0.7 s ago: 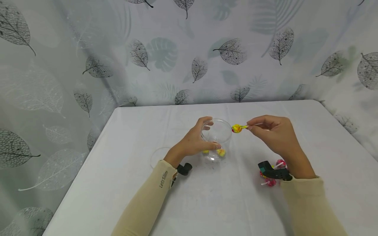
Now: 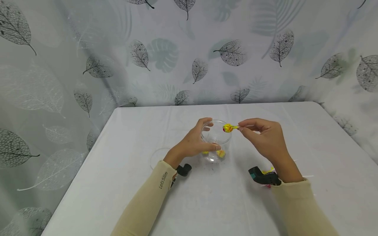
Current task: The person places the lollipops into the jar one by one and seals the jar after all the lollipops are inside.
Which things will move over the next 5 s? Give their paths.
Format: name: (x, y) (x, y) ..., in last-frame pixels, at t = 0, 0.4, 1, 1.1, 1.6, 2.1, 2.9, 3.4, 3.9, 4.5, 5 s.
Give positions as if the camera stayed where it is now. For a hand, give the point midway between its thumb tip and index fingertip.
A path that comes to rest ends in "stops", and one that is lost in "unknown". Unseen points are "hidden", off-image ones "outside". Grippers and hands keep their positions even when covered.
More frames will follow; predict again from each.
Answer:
yellow lollipop: (228, 128) (222, 129) (215, 133) (215, 133) (214, 136) (214, 138) (215, 141) (214, 156) stops
right hand: (242, 126) (235, 127) (227, 132) (227, 132) (226, 134) (225, 135) (224, 135) (228, 133) (249, 126) (275, 146) (290, 163)

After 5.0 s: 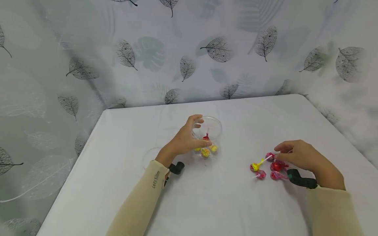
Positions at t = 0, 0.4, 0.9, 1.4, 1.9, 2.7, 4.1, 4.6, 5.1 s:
yellow lollipop: (255, 167) (255, 167) (253, 165) (251, 161) (249, 159) (245, 144) (238, 134) (233, 129) (229, 127)
right hand: (277, 155) (268, 157) (267, 161) (264, 157) (258, 154) (255, 140) (250, 129) (246, 125) (242, 123)

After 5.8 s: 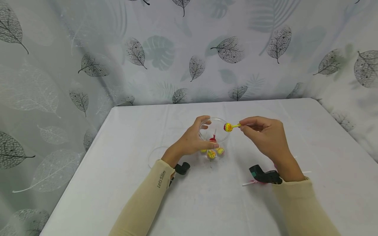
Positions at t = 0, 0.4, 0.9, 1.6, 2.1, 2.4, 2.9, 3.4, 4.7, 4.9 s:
yellow lollipop: (229, 127) (223, 129) (220, 132) (219, 137) (219, 138) hidden hidden hidden hidden hidden
pink lollipop: (279, 164) (279, 164) (279, 164) (279, 164) (279, 164) (279, 164) (279, 164) (279, 164) (276, 158) (275, 156)
right hand: (243, 125) (237, 127) (234, 129) (230, 133) (230, 133) (231, 131) (247, 127) (268, 147) (285, 161) (284, 159)

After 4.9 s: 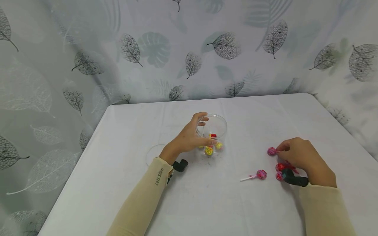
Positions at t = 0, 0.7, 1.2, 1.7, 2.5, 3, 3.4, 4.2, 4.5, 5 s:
pink lollipop: (272, 151) (269, 137) (269, 127) (265, 123) (256, 118) (251, 118) (248, 118) (241, 118) (239, 119) (233, 120)
right hand: (281, 154) (275, 138) (276, 128) (274, 124) (265, 118) (260, 119) (257, 118) (250, 119) (246, 118) (242, 121)

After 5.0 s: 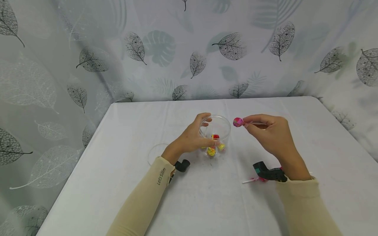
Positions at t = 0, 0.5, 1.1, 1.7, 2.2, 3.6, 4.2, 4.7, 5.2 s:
pink lollipop: (238, 122) (232, 125) (226, 129) (224, 131) (224, 132) hidden hidden hidden hidden
pink lollipop: (262, 179) (262, 179) (262, 179) (262, 179) (262, 179) (262, 179) (253, 180) (249, 169) (257, 165)
right hand: (246, 122) (240, 125) (234, 129) (232, 131) (232, 131) (249, 153) (257, 179) (256, 172) (258, 162)

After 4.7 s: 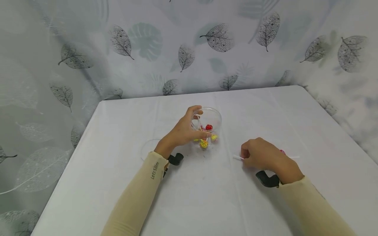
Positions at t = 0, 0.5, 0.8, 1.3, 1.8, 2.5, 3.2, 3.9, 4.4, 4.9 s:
pink lollipop: (240, 159) (248, 154) (246, 150) (241, 133) (242, 119) (238, 116) (230, 114) (219, 117) (214, 120) (212, 123)
right hand: (247, 162) (248, 152) (251, 147) (249, 131) (251, 116) (247, 113) (239, 110) (228, 114) (223, 117) (220, 120)

